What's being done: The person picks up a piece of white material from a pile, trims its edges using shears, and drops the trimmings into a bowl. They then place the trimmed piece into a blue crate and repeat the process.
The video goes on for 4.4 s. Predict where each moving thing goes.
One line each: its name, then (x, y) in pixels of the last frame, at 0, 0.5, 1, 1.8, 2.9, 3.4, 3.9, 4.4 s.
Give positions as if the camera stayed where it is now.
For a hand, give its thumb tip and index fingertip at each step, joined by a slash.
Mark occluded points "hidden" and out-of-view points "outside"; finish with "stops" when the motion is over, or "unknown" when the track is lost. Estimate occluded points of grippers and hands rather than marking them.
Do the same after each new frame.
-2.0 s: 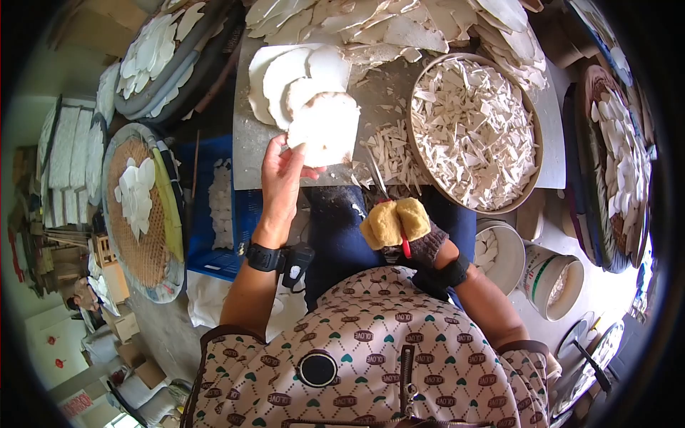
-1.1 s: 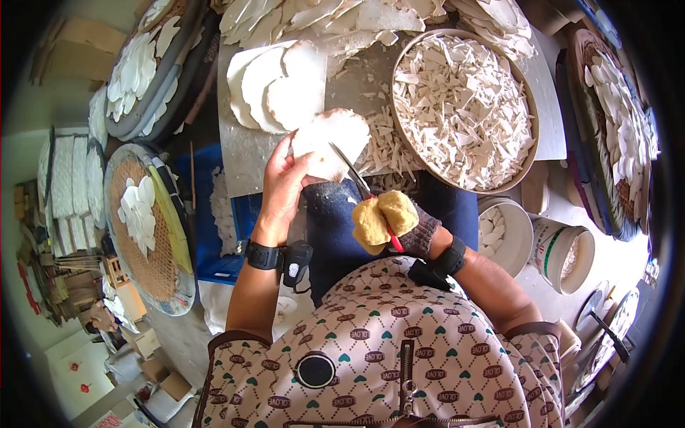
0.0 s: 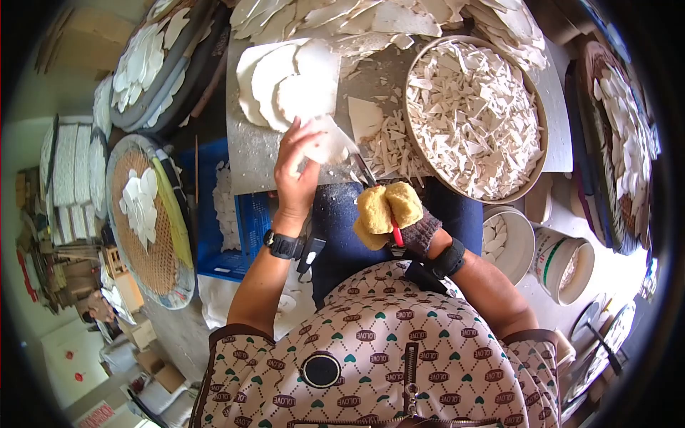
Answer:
red shears with yellow padded handles: (376, 189) (356, 233) (379, 245) (390, 185) stops
small white wedge-shaped piece: (364, 118) (364, 118) (364, 118) (356, 154) (353, 152) (355, 157) (355, 159) (325, 169)
left hand: (311, 150)/(313, 143) (255, 238)/(244, 225) (361, 121)/(368, 106) (347, 153)/(331, 133) (349, 147)/(343, 126) (352, 152)/(350, 130) (351, 154)/(352, 139) (321, 162)/(325, 148)
right hand: (372, 218)/(363, 205) (366, 262)/(359, 245) (390, 275)/(380, 253) (379, 206)/(371, 200) (377, 217)/(372, 204) (381, 212)/(372, 201) (385, 220)/(380, 209) (389, 216)/(387, 202)

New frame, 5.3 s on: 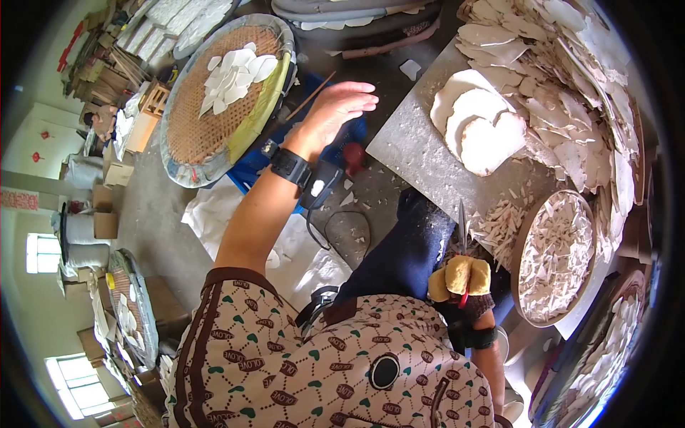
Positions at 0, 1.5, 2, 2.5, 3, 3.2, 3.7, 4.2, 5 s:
red shears with yellow padded handles: hidden hidden (428, 263) (476, 260) (479, 264) (475, 269) (483, 267) (486, 263) (494, 257)
large two-lobed white slice: (491, 143) (491, 143) (491, 143) (491, 143) (496, 130) (496, 131) (495, 179) (498, 206) (498, 191)
left hand: (365, 98)/(372, 91) (442, 169)/(443, 163) (461, 181)/(465, 176) (459, 165)/(455, 159) (475, 142)/(462, 115) (480, 140)/(470, 113) (481, 178)/(479, 160) (488, 206)/(489, 184) (486, 188)/(491, 181)

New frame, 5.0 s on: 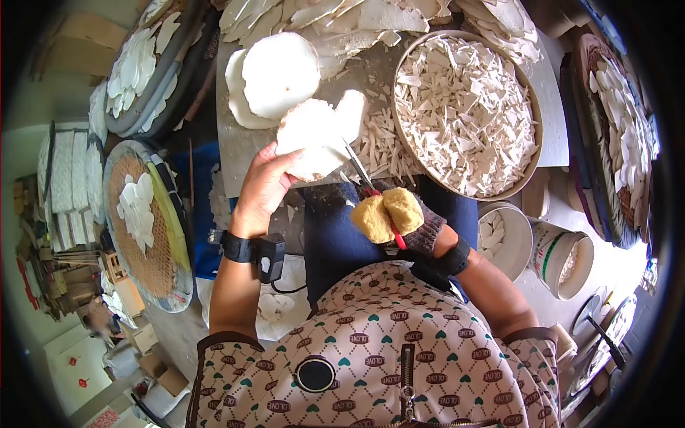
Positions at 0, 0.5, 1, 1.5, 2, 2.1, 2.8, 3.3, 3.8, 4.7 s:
red shears with yellow padded handles: (375, 193) (372, 183) (365, 181) (370, 180) (352, 160) (344, 159) (338, 185) (340, 186) stops
large two-lobed white slice: (318, 136) (312, 121) (307, 133) (275, 136) (261, 140) (263, 150) (276, 170) (277, 159) (281, 154) (294, 164)
left hand: (298, 150)/(304, 134) (296, 131)/(303, 127) (290, 141)/(298, 136) (275, 147)/(271, 136) (261, 159)/(253, 140) (263, 168)/(252, 149) (273, 186)/(249, 169) (277, 173)/(247, 157) (278, 169)/(252, 149) (296, 173)/(276, 143)
right hand: (383, 210)/(368, 207) (385, 201)/(370, 194) (362, 205)/(355, 205) (363, 207)/(355, 199) (349, 199)/(341, 176) (340, 197)/(332, 176) (330, 233)/(322, 207) (332, 231)/(325, 208) (334, 219)/(326, 207) (336, 215)/(332, 207)

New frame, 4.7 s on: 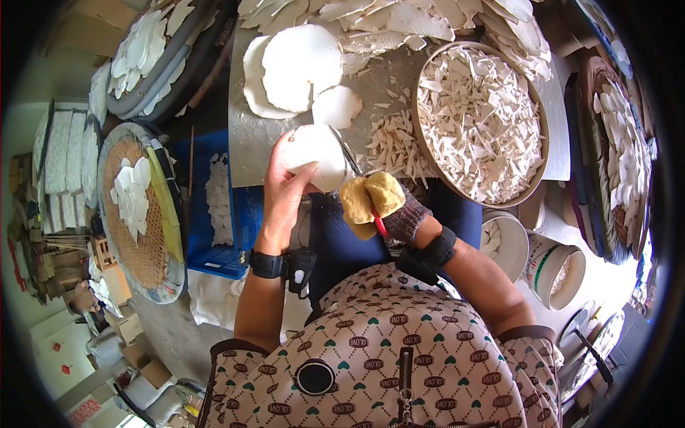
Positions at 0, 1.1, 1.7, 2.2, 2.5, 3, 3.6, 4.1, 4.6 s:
red shears with yellow padded handles: (361, 179) (369, 181) (374, 187) (379, 189) (384, 194) (389, 215) (387, 236) (386, 217) (394, 185)
small rounded white piece: (337, 107) (337, 107) (337, 107) (337, 107) (337, 107) (337, 107) (345, 106) (299, 117) (352, 143)
left hand: (316, 166)/(296, 133) (311, 154)/(302, 134) (317, 156)/(315, 136) (323, 155)/(301, 132) (323, 155)/(309, 126) (627, 184)/(632, 130) (354, 121)/(325, 91) (297, 119)/(299, 109) (359, 156)/(350, 135)
right hand: (352, 212)/(347, 203) (359, 227)/(353, 203) (364, 218)/(359, 209) (369, 221)/(362, 212) (374, 229)/(374, 212) (390, 245)/(388, 234) (392, 257)/(385, 241) (389, 242)/(381, 227) (381, 217)/(375, 203)

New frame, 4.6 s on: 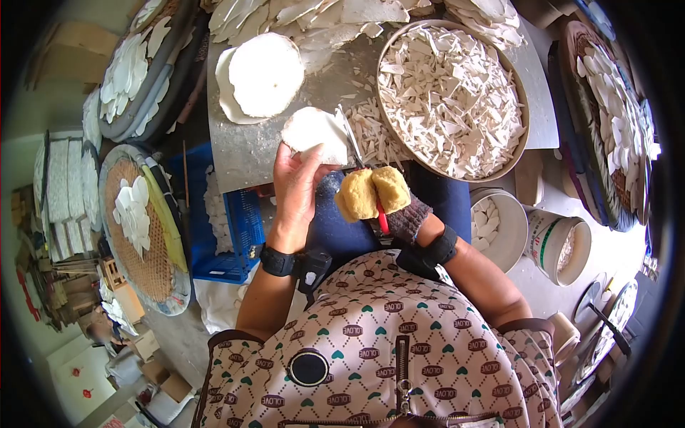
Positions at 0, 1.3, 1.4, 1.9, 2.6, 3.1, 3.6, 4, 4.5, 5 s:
small rounded white piece: (316, 136) (327, 138) (329, 138) (326, 135) (315, 137) (310, 133) (307, 132) (292, 130) (305, 124) (318, 149)
left hand: (321, 146)/(312, 128) (318, 145)/(309, 118) (321, 146)/(314, 116) (319, 143)/(308, 121) (310, 141)/(299, 124) (303, 135)/(290, 115) (307, 132)/(297, 111) (295, 135)/(301, 134) (299, 138)/(298, 127) (304, 151)/(309, 136)
right hand: (355, 204)/(348, 191) (361, 199)/(356, 188) (363, 198)/(358, 183) (360, 200)/(355, 185) (356, 207)/(353, 191) (354, 197)/(351, 194) (356, 206)/(351, 196) (366, 201)/(350, 192) (366, 207)/(354, 191) (370, 196)/(359, 193)

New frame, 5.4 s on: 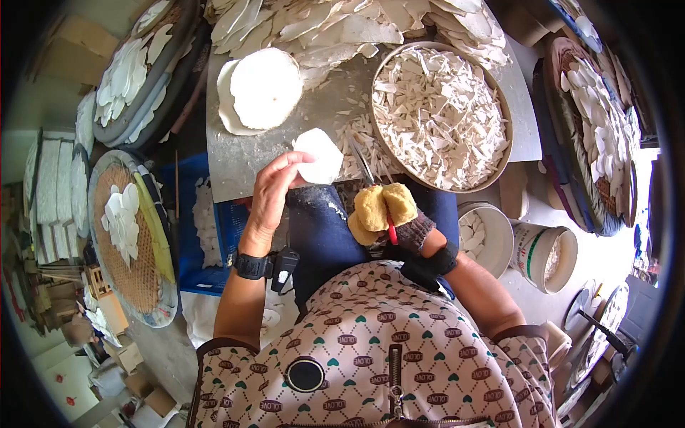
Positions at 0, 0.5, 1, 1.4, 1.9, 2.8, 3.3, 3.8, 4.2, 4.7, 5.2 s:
red shears with yellow padded handles: (375, 187) (367, 191) (375, 218) (385, 224) (364, 211) (364, 206) (366, 202) (360, 212) stops
small rounded white piece: (318, 156) (326, 160) (393, 197) hidden hidden hidden hidden hidden hidden hidden hidden
squarish white slice with brown rim: hidden hidden hidden hidden hidden hidden (307, 89) (304, 100) (281, 108) (284, 156) (318, 147)
bunch of broken white slices: hidden hidden hidden hidden hidden outside (249, 49) (237, 82) (237, 82) (237, 82) (256, 96)
left hand: (304, 173)/(307, 157) (317, 168)/(311, 143) (400, 186)/(423, 161) (518, 210)/(529, 187) (309, 127)/(317, 119) (312, 11)/outside (249, 111)/(281, 91) (282, 113)/(267, 98) (260, 132)/(259, 124) (254, 165)/(250, 156) (248, 108)/(239, 98)
right hand: (371, 215)/(362, 202) (354, 229)/(346, 210) (376, 217)/(371, 219) (374, 244)/(371, 229) (362, 240)/(357, 229) (364, 231)/(360, 217) (366, 230)/(362, 220) (361, 239)/(358, 221) (366, 240)/(363, 221) (363, 240)/(362, 228) (365, 241)/(362, 227)

